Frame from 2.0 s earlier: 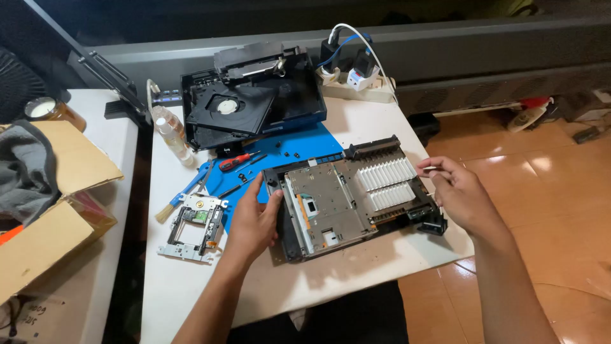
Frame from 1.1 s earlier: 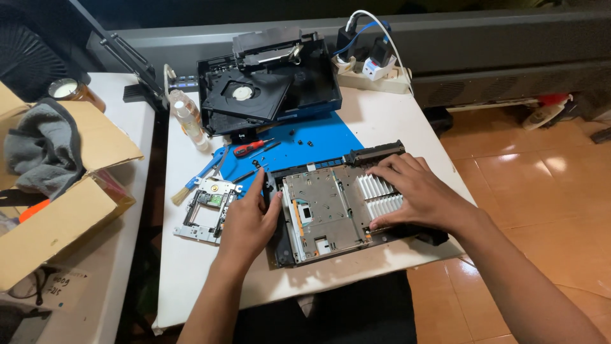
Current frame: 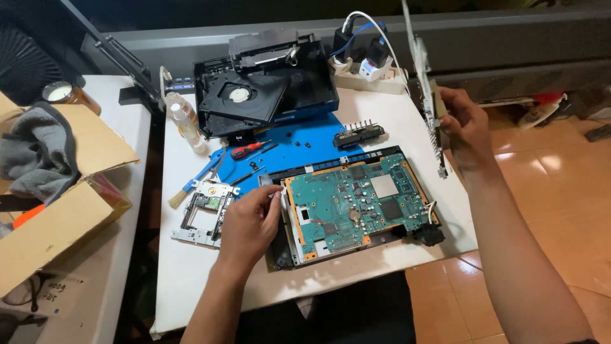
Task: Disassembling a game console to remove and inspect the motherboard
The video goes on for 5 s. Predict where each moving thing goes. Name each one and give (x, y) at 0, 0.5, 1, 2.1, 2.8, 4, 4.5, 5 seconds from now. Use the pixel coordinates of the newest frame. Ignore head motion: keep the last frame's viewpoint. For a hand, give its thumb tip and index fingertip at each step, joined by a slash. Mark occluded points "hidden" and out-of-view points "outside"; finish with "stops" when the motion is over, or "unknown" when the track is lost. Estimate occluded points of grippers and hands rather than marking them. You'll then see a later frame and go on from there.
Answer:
metal shield plate with finned heatsink: (428, 96) (338, 105) (312, 98) (303, 87) stops
right hand: (441, 117)/(434, 90) (353, 132)/(366, 87) (324, 115)/(331, 76) (337, 130)/(337, 104) (385, 242)/(356, 172) (385, 243)/(359, 178) (376, 244)/(357, 171) (378, 242)/(358, 174)

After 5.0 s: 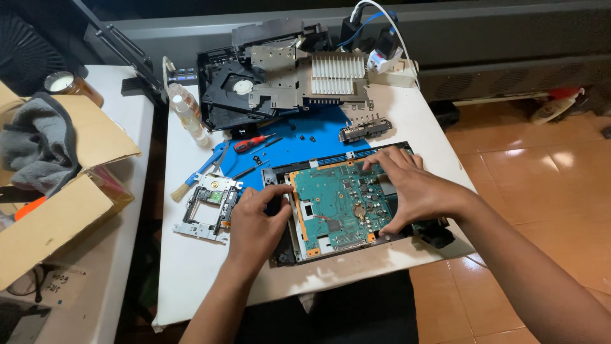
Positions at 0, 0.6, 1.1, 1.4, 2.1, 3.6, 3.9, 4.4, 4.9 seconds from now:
left hand: (281, 202)/(292, 190) (284, 204)/(292, 204) (286, 204)/(294, 198) (288, 203)/(294, 196) (326, 238)/(316, 207) (319, 236)/(299, 220) (320, 238)/(301, 220) (322, 239)/(305, 220) (329, 230)/(308, 210)
right hand: (382, 241)/(364, 170) (392, 241)/(366, 167) (425, 214)/(442, 177) (456, 203)/(445, 212) (448, 212)/(428, 185) (407, 226)/(391, 195) (406, 229)/(395, 206) (423, 233)/(414, 210) (424, 232)/(423, 199)

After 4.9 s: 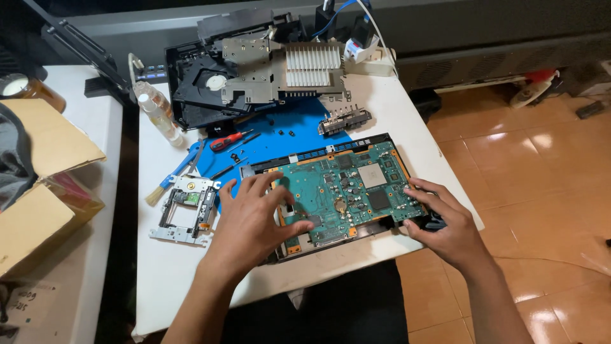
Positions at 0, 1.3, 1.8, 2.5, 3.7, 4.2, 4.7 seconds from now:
left hand: (311, 227)/(289, 208) (302, 180)/(307, 166) (268, 173)/(272, 168) (257, 180)/(268, 168) (316, 220)/(286, 212) (322, 207)/(281, 218) (309, 191)/(284, 212)
right hand: (407, 224)/(404, 191) (397, 219)/(405, 186) (312, 219)/(304, 195) (272, 220)/(285, 214) (367, 178)/(360, 161) (375, 234)/(346, 152) (376, 230)/(350, 169)

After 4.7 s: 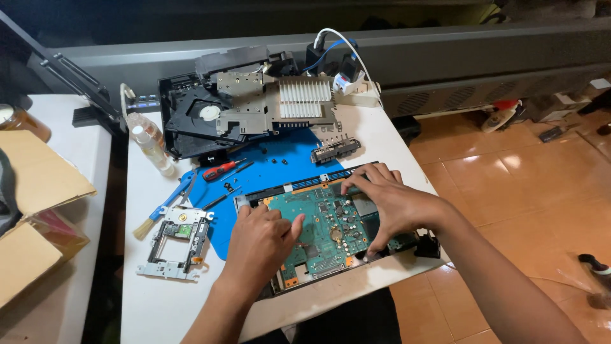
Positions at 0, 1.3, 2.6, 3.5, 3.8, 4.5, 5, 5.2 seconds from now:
left hand: (304, 220)/(279, 243) (291, 212)/(275, 240) (273, 228)/(264, 246) (277, 229)/(266, 244) (278, 229)/(262, 241) (304, 272)/(294, 239) (297, 261)/(289, 227) (307, 243)/(290, 219)
right hand: (371, 258)/(343, 198) (364, 254)/(347, 190) (351, 199)/(353, 182) (359, 180)/(356, 182) (378, 225)/(364, 184) (385, 254)/(384, 219) (385, 255)/(393, 236) (391, 225)/(390, 210)

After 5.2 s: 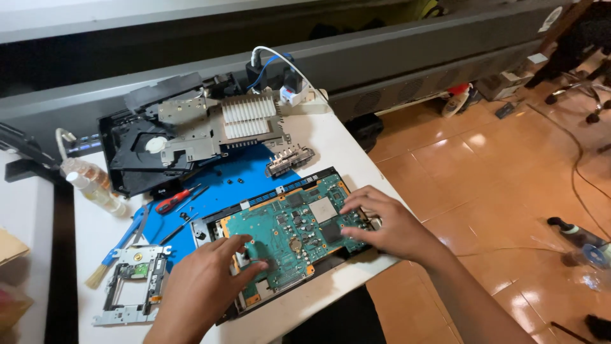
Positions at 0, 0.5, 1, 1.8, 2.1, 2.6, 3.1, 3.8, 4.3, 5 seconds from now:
green motherboard: (295, 235) (304, 234) (300, 235) (297, 233) (300, 234) (299, 234) (299, 230) (263, 190) (165, 224) (115, 245)
black console bottom chassis: (286, 241) (286, 241) (286, 241) (286, 241) (291, 238) (290, 238) (291, 237) (298, 239) (293, 236) (311, 231)
left hand: (265, 265)/(247, 243) (351, 233)/(328, 181) (346, 249)/(339, 181) (343, 260)/(340, 188) (341, 263)/(339, 193) (344, 261)/(341, 199) (340, 260)/(340, 195) (273, 211)/(268, 134) (123, 211)/(163, 156) (21, 242)/(125, 170)
right hand: (344, 232)/(342, 217) (357, 186)/(351, 173) (349, 197)/(346, 185) (357, 244)/(365, 258) (319, 296)/(315, 269) (321, 291)/(316, 268) (320, 292)/(315, 271) (310, 285)/(315, 275) (315, 278)/(322, 270) (345, 266)/(351, 257)

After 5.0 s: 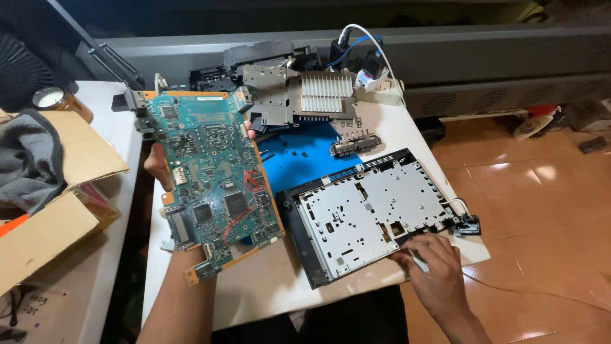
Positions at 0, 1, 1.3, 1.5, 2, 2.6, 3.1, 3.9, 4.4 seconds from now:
green motherboard: (210, 178) (297, 187) (299, 182) (303, 179) (307, 190) (303, 187) (299, 184) (301, 193) (303, 194)
left hand: (148, 154)/(228, 113) (252, 155)/(245, 182) (263, 165)/(263, 173) (277, 188)/(276, 166) (281, 205)/(290, 164) (290, 194)/(274, 144) (265, 166)/(258, 187) (277, 169)/(243, 189) (281, 166)/(245, 186)
right hand: (395, 258)/(402, 251) (345, 224)/(342, 198) (349, 223)/(354, 195) (351, 222)/(355, 195) (356, 226)/(346, 204) (337, 223)/(324, 207) (325, 236)/(335, 199) (326, 241)/(332, 203) (335, 231)/(331, 206)

